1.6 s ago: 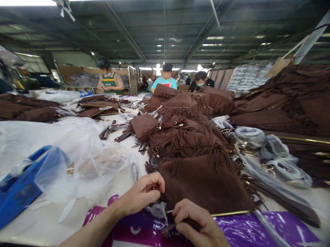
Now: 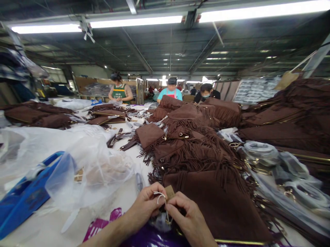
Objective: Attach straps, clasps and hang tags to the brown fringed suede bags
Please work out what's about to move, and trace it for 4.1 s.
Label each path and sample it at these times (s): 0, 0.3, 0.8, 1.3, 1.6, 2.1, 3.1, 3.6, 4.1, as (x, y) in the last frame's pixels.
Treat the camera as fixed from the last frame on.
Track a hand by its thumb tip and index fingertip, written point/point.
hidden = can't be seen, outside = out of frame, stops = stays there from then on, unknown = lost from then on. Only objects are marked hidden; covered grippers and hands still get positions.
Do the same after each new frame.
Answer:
brown fringed suede bag with gold zipper: (217, 204) (217, 204) (217, 204) (217, 204) (217, 204) (217, 204) (204, 198) (193, 191) (199, 197)
kraft paper hang tag with white string: (170, 193) (171, 195) (179, 196) (181, 199) (172, 200) (165, 206) (162, 245) stops
left hand: (168, 198)/(163, 201) (170, 205)/(165, 204) (169, 203)/(164, 205) (165, 197)/(162, 198) (164, 195)/(161, 197) (160, 195)/(162, 200) (152, 193)/(163, 191) (160, 213)/(165, 202) (77, 219)/(98, 206)
right hand: (167, 206)/(167, 218) (170, 204)/(172, 218) (174, 201)/(175, 214) (181, 204)/(183, 188) (177, 207)/(171, 184) (171, 222)/(169, 183) (206, 233)/(190, 210) unknown

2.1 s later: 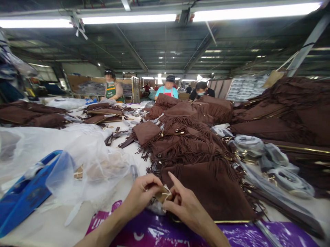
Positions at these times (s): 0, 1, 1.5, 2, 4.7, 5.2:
brown fringed suede bag with gold zipper: (208, 192) (199, 188) (190, 182) (195, 187) stops
kraft paper hang tag with white string: (163, 196) (161, 230) stops
coiled wrapped strap with gold clasp: (249, 145) (249, 145) hidden hidden (266, 136) outside
left hand: (159, 186)/(161, 190) (151, 186)/(162, 183) (159, 202)/(164, 192) (80, 212)/(101, 199) unknown
right hand: (169, 209)/(167, 176) (201, 218)/(187, 199) unknown

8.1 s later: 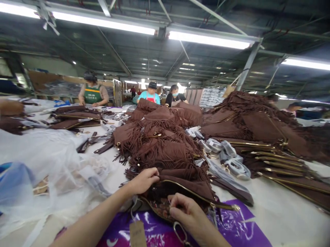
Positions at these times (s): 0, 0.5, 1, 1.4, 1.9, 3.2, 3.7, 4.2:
brown fringed suede bag with gold zipper: (178, 191) (180, 189) (183, 191) (181, 189) (179, 186) (160, 182) stops
coiled wrapped strap with gold clasp: (183, 239) (169, 216) (173, 218) (172, 216) (169, 210) (148, 192) (148, 194) (145, 196)
left hand: (157, 179)/(157, 181) (149, 189)/(160, 182) (154, 187)/(159, 186) (154, 188)/(159, 185) (157, 183)/(159, 185) (153, 163)/(152, 171) (157, 166)/(154, 173) (155, 167)/(154, 171)
right hand: (171, 211)/(176, 214) (156, 191)/(160, 198) (159, 197)/(164, 202) (159, 191)/(161, 197) (157, 183)/(160, 190) (162, 141)/(157, 145) (156, 155)/(156, 159) (160, 164)/(160, 164)

